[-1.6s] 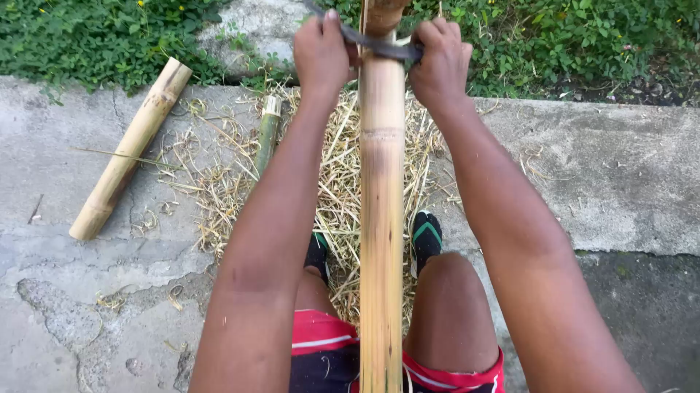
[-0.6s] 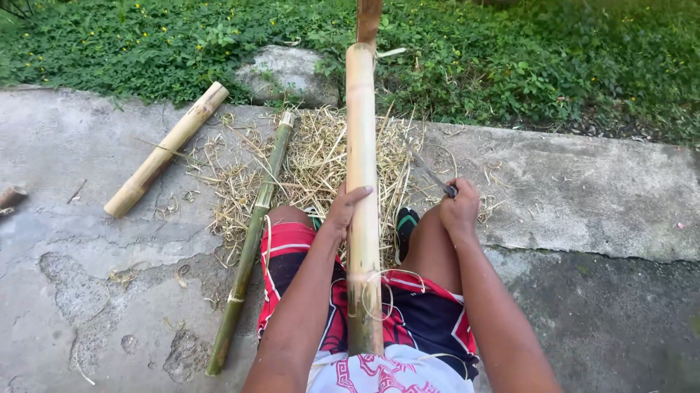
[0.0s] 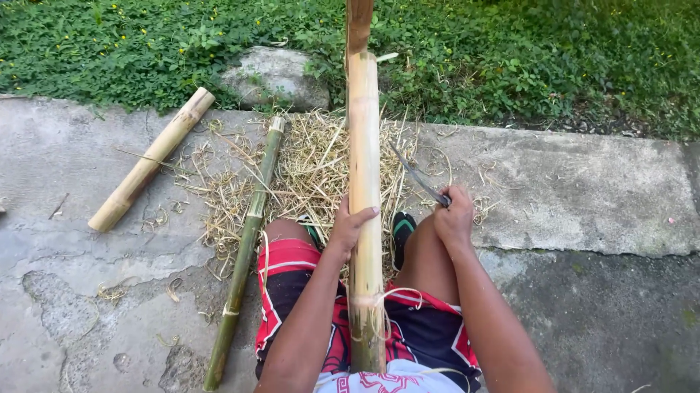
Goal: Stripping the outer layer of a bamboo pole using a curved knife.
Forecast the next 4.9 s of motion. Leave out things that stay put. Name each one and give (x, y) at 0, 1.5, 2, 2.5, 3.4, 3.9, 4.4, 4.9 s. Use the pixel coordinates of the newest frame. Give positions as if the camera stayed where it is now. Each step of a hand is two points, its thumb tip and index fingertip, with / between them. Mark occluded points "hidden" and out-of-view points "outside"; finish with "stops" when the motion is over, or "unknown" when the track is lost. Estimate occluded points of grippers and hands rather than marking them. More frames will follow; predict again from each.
curved knife with dark handle: (429, 189) (380, 90) (369, 58) (372, 75) (372, 58) (377, 75) (378, 61) (379, 65)
left hand: (376, 209)/(363, 193) (340, 75)/(347, 91) (326, 42)/(336, 53) (333, 66)/(340, 77) (330, 42)/(339, 54) (338, 58)/(341, 72) (339, 31)/(342, 43) (340, 41)/(345, 55)
right hand: (444, 201)/(443, 196) (405, 89)/(400, 84) (394, 51)/(392, 48) (397, 65)/(397, 64) (401, 54)/(394, 48) (400, 71)/(400, 71) (402, 64)/(399, 62) (405, 58)/(402, 56)

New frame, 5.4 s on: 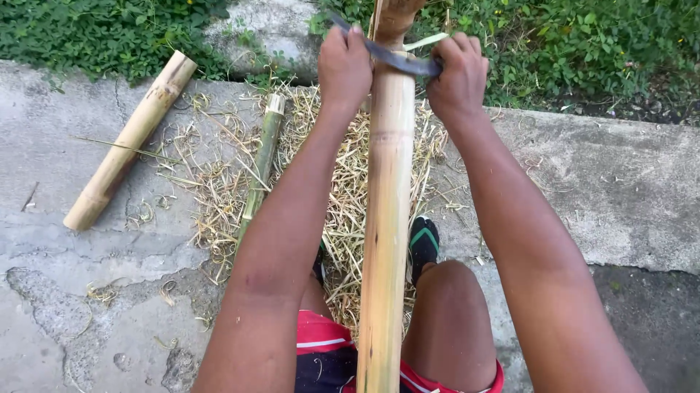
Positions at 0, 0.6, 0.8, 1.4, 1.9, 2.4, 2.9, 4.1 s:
curved knife with dark handle: (409, 66) (409, 77) (411, 45) (411, 76) (408, 85) (409, 48) (414, 66) (414, 48)
left hand: (355, 25)/(361, 49) (358, 36)/(359, 58) (358, 6)/(364, 30) (363, 38)/(368, 58) (359, 47)/(364, 68) (357, 3)/(362, 27) (370, 22)/(375, 42) (366, 11)/(366, 34)
right hand: (438, 56)/(437, 59) (437, 69)/(437, 71) (441, 42)/(440, 45) (433, 62)/(433, 70) (436, 79)/(433, 77) (434, 46)/(430, 53) (432, 55)/(434, 62) (438, 39)/(438, 36)

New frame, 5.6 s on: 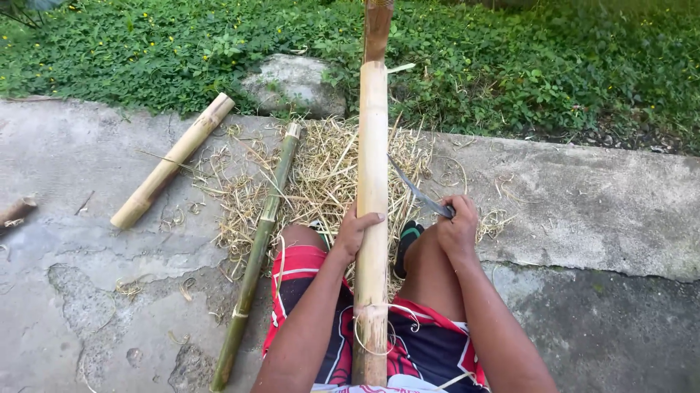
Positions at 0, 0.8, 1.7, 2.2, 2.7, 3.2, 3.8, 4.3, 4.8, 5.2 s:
thick pale peeled bamboo pole: (372, 216) (376, 193) stops
curved knife with dark handle: (432, 204) (387, 103) (381, 88) (385, 60) (385, 80) (382, 90) (383, 70) (381, 67) (384, 80) (387, 58)
left hand: (380, 217)/(377, 201) (346, 78)/(353, 97) (338, 61)/(350, 79) (342, 34)/(353, 51) (344, 49)/(354, 67) (345, 55)/(352, 74) (346, 35)/(353, 55) (348, 32)/(356, 51) (354, 42)/(357, 64) (351, 29)/(358, 47)
right hand: (444, 208)/(444, 205) (412, 104)/(407, 99) (408, 90)/(401, 85) (410, 62)/(405, 59) (407, 78)/(405, 80) (401, 97)/(398, 91) (399, 70)/(400, 76) (401, 68)/(399, 73) (398, 84)/(398, 86) (404, 61)/(402, 65)

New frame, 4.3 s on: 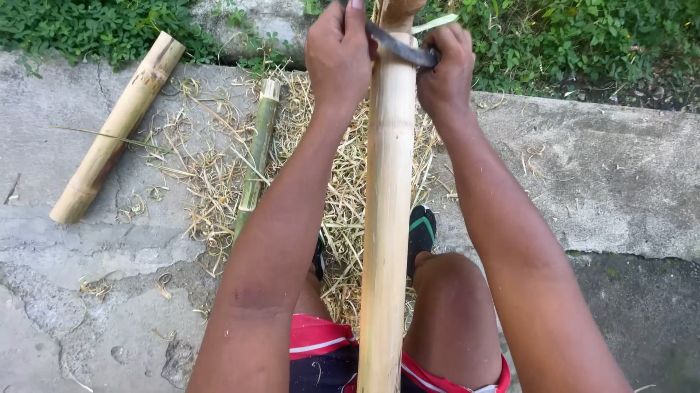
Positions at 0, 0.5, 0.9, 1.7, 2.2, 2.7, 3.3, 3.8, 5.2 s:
thick pale peeled bamboo pole: (386, 231) (386, 231) (386, 231) (386, 231) (386, 231) (386, 231) (386, 231) (379, 225) (270, 350)
curved knife with dark handle: (405, 51) (408, 80) (414, 31) (407, 41) (404, 73) (402, 19) (405, 23) (494, 200) (512, 235)
left hand: outside/(367, 31) (366, 29)/(369, 63) outside/(369, 16) (344, 1)/(362, 26) (340, 54)/(358, 73) (329, 2)/(349, 25) outside/(346, 8) (388, 265)/(379, 239) (295, 341)/(323, 296)
right hand: (431, 42)/(429, 53) (426, 73)/(425, 78) (438, 28)/(435, 36) (444, 34)/(441, 34) (455, 55)/(445, 56) (454, 10)/(442, 8) (442, 17)/(437, 20) (486, 220)/(488, 222) (516, 255)/(518, 252)

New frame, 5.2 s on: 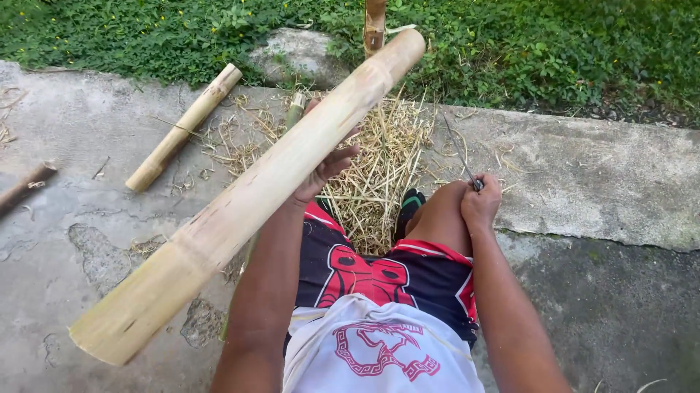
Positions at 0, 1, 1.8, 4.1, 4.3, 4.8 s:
thick pale peeled bamboo pole: (279, 175) (331, 185) (363, 179) (352, 137) stops
curved knife with dark handle: (467, 167) (465, 166) (469, 180) (377, 60) (374, 65) (374, 102)
left hand: (298, 125)/(318, 101) (341, 167)/(322, 139) (377, 161)/(348, 134) (350, 57)/(343, 69) (348, 61)/(345, 70) (349, 97)/(345, 103)
right hand: (474, 185)/(475, 181) (474, 181)/(473, 177) (471, 190)/(470, 185) (378, 53)/(385, 63) (380, 66)/(387, 80) (382, 103)/(387, 119)

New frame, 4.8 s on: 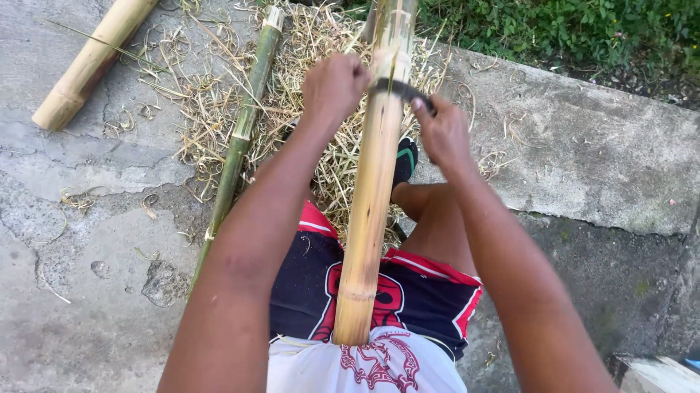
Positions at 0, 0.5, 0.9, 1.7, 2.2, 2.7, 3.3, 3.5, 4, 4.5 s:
thick pale peeled bamboo pole: (375, 169) (375, 169) (375, 169) (375, 169) (375, 169) (375, 169) (375, 169) (375, 169) (391, 120) (385, 119)
curved knife with dark handle: (407, 92) (403, 110) (405, 91) (393, 216) (403, 55) (412, 11) (387, 153) (402, 139) (499, 122) (515, 122)
left hand: (371, 76)/(364, 82) (366, 106)/(363, 108) (373, 75)/(370, 80) (359, 206)/(354, 208) (371, 48)/(368, 50) outside/(357, 7) (332, 164)/(319, 161) (383, 199)/(369, 208) (376, 178)/(363, 170) (385, 172)/(364, 155)
right hand: (419, 101)/(419, 118) (416, 117)/(418, 139) (421, 92)/(423, 114) (407, 219)/(408, 232) (419, 62)/(421, 83) (423, 12)/(424, 38) (397, 155)/(401, 169) (414, 152)/(409, 168) (494, 139)/(472, 144) (512, 136)/(487, 138)

